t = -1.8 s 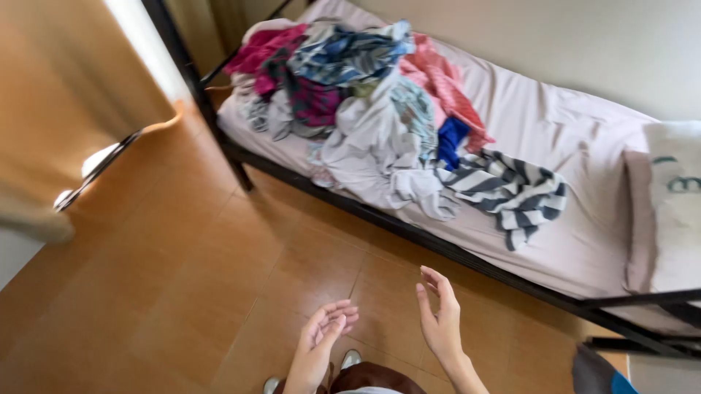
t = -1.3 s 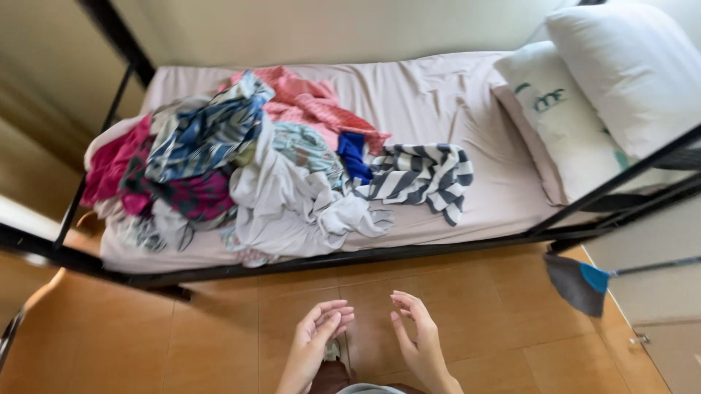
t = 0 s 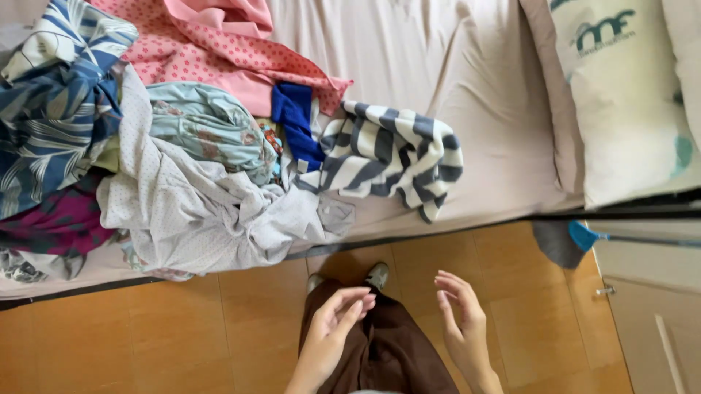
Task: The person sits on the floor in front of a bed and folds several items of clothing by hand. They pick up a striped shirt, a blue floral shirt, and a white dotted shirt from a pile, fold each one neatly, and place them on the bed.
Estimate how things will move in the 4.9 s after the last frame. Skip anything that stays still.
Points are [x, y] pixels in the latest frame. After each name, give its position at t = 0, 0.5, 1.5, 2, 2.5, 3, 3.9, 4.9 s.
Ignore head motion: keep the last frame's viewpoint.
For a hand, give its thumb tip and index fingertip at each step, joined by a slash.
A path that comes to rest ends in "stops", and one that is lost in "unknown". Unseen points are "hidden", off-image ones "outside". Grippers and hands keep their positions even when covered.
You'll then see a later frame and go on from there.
gray and white striped garment: [389, 155] [389, 155] outside [394, 76] [400, 92] [409, 97] [371, 41] [371, 97]
left hand: [358, 302]/[368, 293] [319, 221]/[324, 218] outside [382, 167]/[379, 163] [406, 137]/[377, 126] [447, 163]/[448, 128] [416, 110]/[398, 69] [377, 143]/[378, 136]
right hand: [442, 294]/[438, 279] [430, 160]/[450, 145] outside [418, 152]/[423, 143] [447, 204]/[434, 197] [458, 153]/[461, 127] [467, 93]/[468, 69] [415, 135]/[418, 124]

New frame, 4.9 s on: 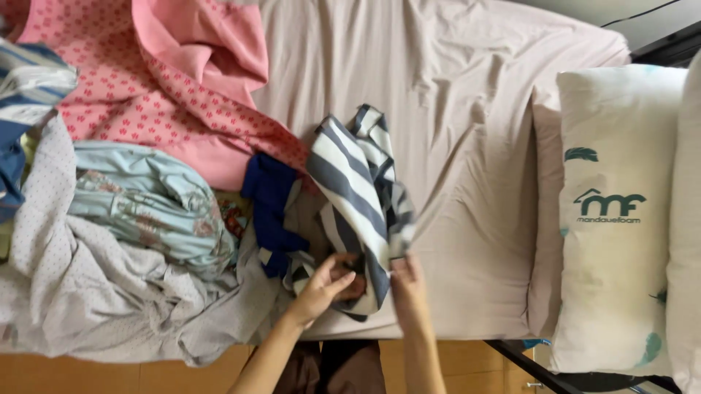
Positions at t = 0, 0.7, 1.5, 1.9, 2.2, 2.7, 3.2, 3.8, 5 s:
gray and white striped garment: [359, 208] [359, 206] [362, 206] [394, 215] [401, 218] [393, 240] [413, 233] [416, 220] [399, 232]
left hand: [353, 275]/[357, 257] [331, 260]/[330, 257] [343, 260]/[340, 265] [333, 227]/[337, 207] [406, 270]/[399, 244] [373, 220]/[378, 209] [395, 240]/[394, 206] [416, 276]/[413, 257] [415, 140]/[418, 125]
right hand: [398, 271]/[404, 251] [353, 248]/[344, 248] [362, 266]/[370, 245] [489, 239]/[485, 232] [423, 246]/[412, 235] [441, 277]/[429, 277] [469, 251]/[466, 236] [451, 260]/[451, 246] [425, 149]/[428, 99]

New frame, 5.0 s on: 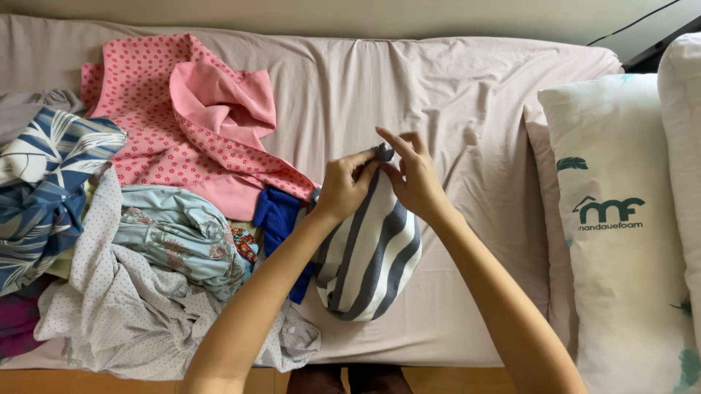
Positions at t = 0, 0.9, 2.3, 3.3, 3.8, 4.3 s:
gray and white striped garment: [369, 243] [399, 210] [397, 190] [381, 208] [398, 206] [410, 207]
left hand: [376, 162]/[379, 150] [375, 233]/[368, 223] [220, 179]/[212, 156] [161, 147]/[169, 154] [355, 165]/[343, 177] [392, 197]/[389, 179]
right hand: [385, 168]/[380, 127] [494, 113]/[490, 100] [624, 185]/[628, 190] [600, 169]/[600, 170] [418, 173]/[416, 169] [408, 189]/[400, 173]

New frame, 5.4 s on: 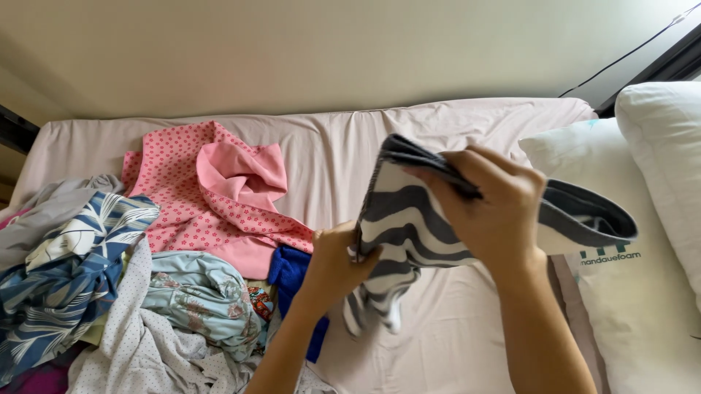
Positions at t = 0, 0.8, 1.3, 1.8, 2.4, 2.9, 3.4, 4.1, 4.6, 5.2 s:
gray and white striped garment: [422, 224] [358, 266] [367, 161] [371, 272] [371, 266] [375, 292] [375, 318] stops
left hand: [379, 247]/[373, 235] [313, 247]/[309, 241] [335, 196]/[332, 166] [317, 355]/[333, 338] [334, 315]/[328, 316] [340, 364]/[337, 369] [334, 316]/[329, 313] [393, 315]/[384, 288] [339, 262]/[333, 256] [326, 290]/[323, 296]
right hand: [414, 167]/[439, 172] [420, 253]/[417, 243] [413, 188]/[414, 169] [439, 361]/[422, 347] [412, 302]/[435, 288] [428, 358]/[438, 361] [419, 345]/[429, 331] [383, 287]/[385, 293] [376, 277]/[378, 262] [391, 324]/[397, 303]

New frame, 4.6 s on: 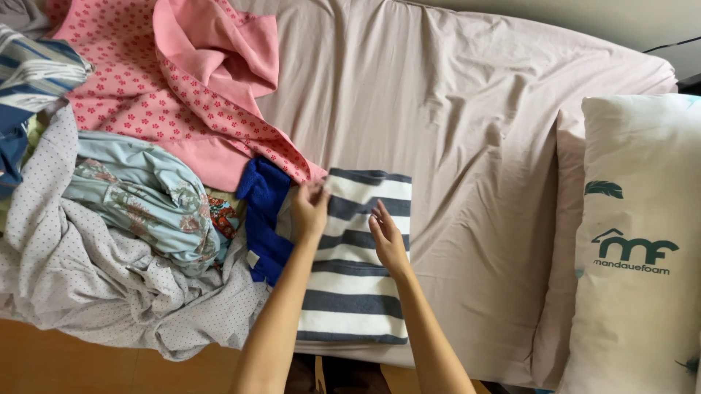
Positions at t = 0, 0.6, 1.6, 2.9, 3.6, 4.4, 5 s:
gray and white striped garment: [354, 257] [354, 253] [358, 288] [361, 250] [361, 255] [359, 256] [407, 256]
left hand: [333, 191]/[327, 182] [310, 215]/[306, 220] [332, 323]/[330, 318] [300, 251]/[292, 263] [304, 246]/[299, 252] [316, 251]/[289, 242] [395, 275]/[387, 261]
right hand: [372, 219]/[377, 201] [373, 265]/[385, 246] [374, 343]/[352, 329] [423, 265]/[418, 272] [416, 276]/[412, 285] [401, 254]/[404, 258] [427, 301]/[429, 286]

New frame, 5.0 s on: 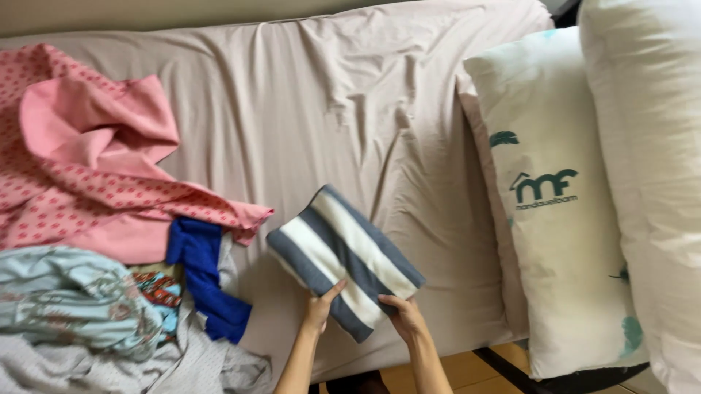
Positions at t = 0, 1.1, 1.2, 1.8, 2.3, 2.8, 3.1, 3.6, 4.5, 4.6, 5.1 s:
gray and white striped garment: [345, 260] [407, 211] stops
blue floral shirt: [2, 235] [2, 235] [2, 235] [2, 235] outside [105, 304] [211, 311] [155, 308] [144, 321] [170, 318] [189, 352]
left hand: [341, 282]/[335, 270] [341, 274]/[332, 263] [312, 285]/[305, 275] [75, 371]/[59, 362] outside outside [129, 334]/[131, 300] [142, 359]/[146, 320] outside outside [166, 385]/[160, 340]
right hand: [380, 296]/[381, 280] [428, 276]/[416, 278] [415, 281]/[409, 285] [256, 282]/[261, 279] [85, 335]/[90, 327] [101, 302]/[104, 295] [195, 313]/[191, 323] [227, 309]/[252, 277] [330, 304]/[325, 280] [343, 312]/[337, 283] [244, 343]/[240, 322]

